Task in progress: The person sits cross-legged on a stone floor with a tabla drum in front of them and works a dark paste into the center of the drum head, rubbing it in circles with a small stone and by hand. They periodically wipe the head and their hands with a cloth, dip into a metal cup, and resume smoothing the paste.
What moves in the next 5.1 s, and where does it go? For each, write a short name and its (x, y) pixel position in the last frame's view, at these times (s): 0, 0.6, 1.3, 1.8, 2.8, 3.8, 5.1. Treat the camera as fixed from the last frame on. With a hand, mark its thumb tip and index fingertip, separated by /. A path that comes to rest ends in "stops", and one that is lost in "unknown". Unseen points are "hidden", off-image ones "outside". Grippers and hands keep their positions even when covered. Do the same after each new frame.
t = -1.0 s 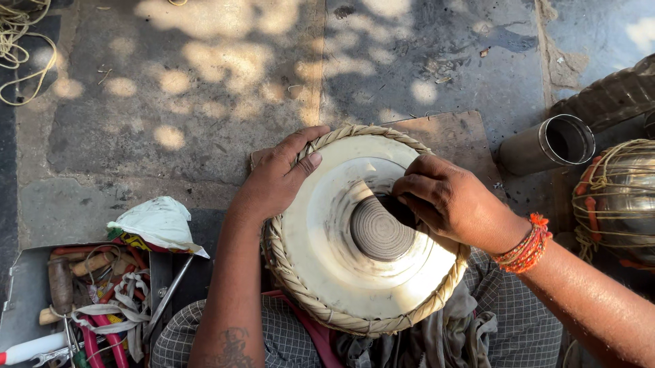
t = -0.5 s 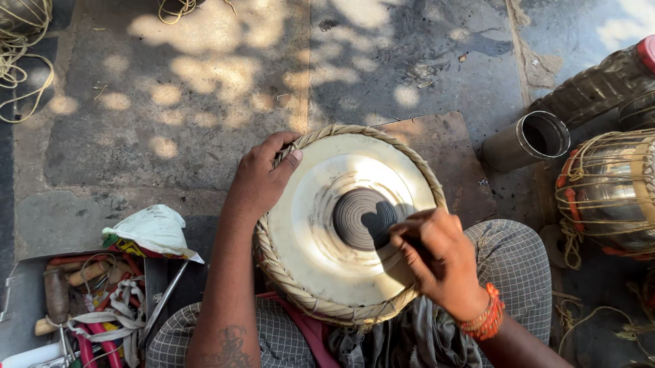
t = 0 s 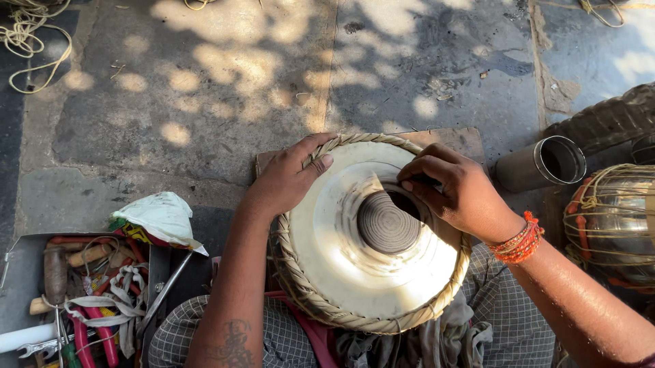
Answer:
small dark rubbing stone: (414, 190) (425, 232) (417, 191) (405, 198) (392, 196) (417, 200) (392, 204)
left hand: (332, 158)/(331, 136) (325, 159)/(324, 137) (340, 161)/(339, 131) (340, 167)/(338, 137) (333, 162)/(335, 139) (321, 151)/(298, 149) (332, 159)/(333, 133)
right hand: (410, 188)/(406, 177) (425, 242)/(420, 224) (416, 189)/(411, 176) (406, 200)/(399, 186) (388, 193)/(388, 181) (413, 204)/(410, 188) (394, 207)/(388, 193)

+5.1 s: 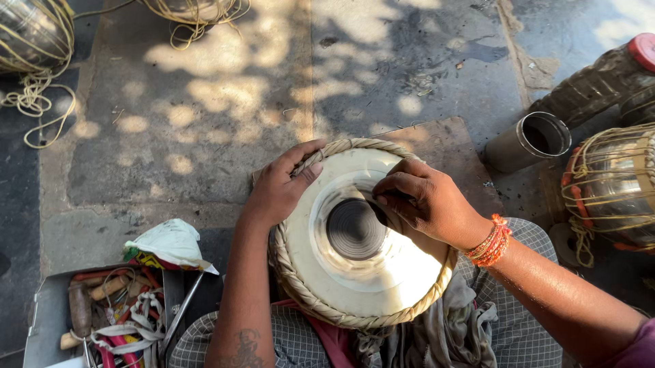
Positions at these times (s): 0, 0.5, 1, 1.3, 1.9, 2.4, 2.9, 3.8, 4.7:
small dark rubbing stone: (385, 200) (401, 247) (402, 199) (389, 213) (412, 204) (390, 213) (414, 251) (391, 208) (416, 245)
left hand: (323, 166)/(321, 143) (321, 164)/(321, 144) (322, 162)/(315, 139) (322, 168)/(323, 147) (305, 162)/(282, 147) (322, 168)/(323, 146) (315, 164)/(315, 141) (324, 171)/(320, 148) (313, 165)/(304, 145)
right hand: (388, 203)/(380, 190) (398, 258)/(392, 238) (399, 204)/(396, 189) (392, 216)/(384, 198) (404, 205)/(406, 192) (391, 211)/(382, 198) (412, 262)/(409, 245) (388, 206)/(378, 194) (409, 246)/(411, 235)

